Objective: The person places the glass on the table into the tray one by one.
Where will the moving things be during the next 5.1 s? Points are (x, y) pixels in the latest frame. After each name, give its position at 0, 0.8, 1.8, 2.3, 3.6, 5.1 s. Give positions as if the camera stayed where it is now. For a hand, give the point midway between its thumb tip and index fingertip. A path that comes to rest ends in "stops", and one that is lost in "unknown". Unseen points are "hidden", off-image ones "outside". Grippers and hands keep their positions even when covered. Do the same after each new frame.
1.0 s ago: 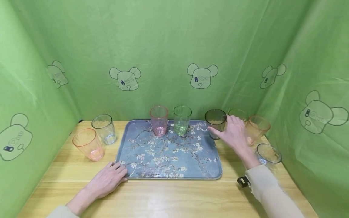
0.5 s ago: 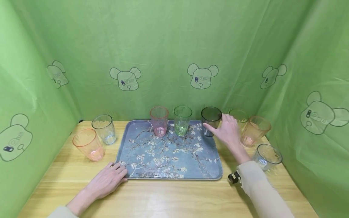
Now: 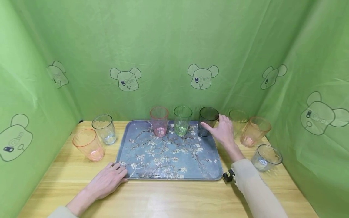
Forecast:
right hand: (219, 118) (216, 117) (215, 117) (216, 114) (230, 124) (275, 150)

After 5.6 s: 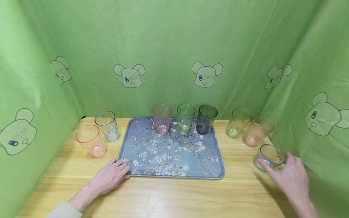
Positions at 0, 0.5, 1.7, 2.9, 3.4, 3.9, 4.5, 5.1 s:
short blue glass: (268, 157) (269, 158) (265, 157) (254, 153) (245, 149) (235, 144) (223, 141) (213, 140)
right hand: (283, 155) (280, 160) (273, 161) (263, 153) (254, 148) (246, 146) (234, 142) (223, 142)

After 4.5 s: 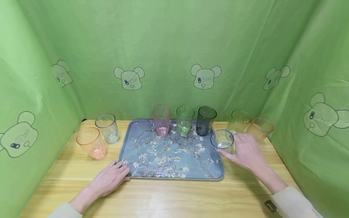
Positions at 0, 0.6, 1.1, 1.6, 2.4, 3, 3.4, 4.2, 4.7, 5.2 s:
short blue glass: (222, 142) (212, 141) (201, 140) (193, 140) (177, 140) (167, 142) (162, 143) (159, 145) stops
right hand: (233, 143) (223, 143) (213, 140) (203, 140) (188, 140) (179, 141) (173, 141) (170, 144) stops

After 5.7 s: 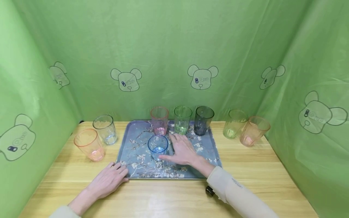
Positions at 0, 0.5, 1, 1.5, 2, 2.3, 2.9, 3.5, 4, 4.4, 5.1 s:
right hand: (173, 144) (183, 143) (197, 143) (217, 139) (239, 135) (252, 136) (264, 136) stops

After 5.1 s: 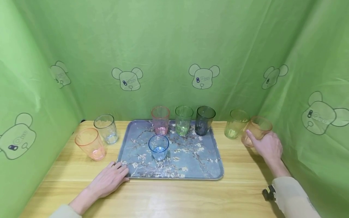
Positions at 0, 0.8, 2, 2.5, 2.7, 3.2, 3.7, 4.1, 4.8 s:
tall pink glass: (257, 131) (257, 133) (254, 135) (251, 136) (248, 136) (237, 137) (224, 137) (211, 137) (200, 139)
right hand: (265, 134) (266, 137) (263, 140) (260, 141) (257, 141) (247, 143) (233, 140) (221, 140) (209, 140)

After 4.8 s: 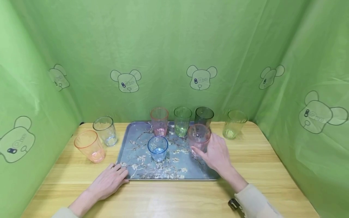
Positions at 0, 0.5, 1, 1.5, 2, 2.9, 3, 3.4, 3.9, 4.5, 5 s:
tall pink glass: (198, 140) (190, 143) (185, 143) stops
right hand: (208, 140) (200, 146) (196, 146) (194, 145) (195, 142) (215, 136) (220, 133) (240, 121) (255, 118) (251, 121) (248, 123)

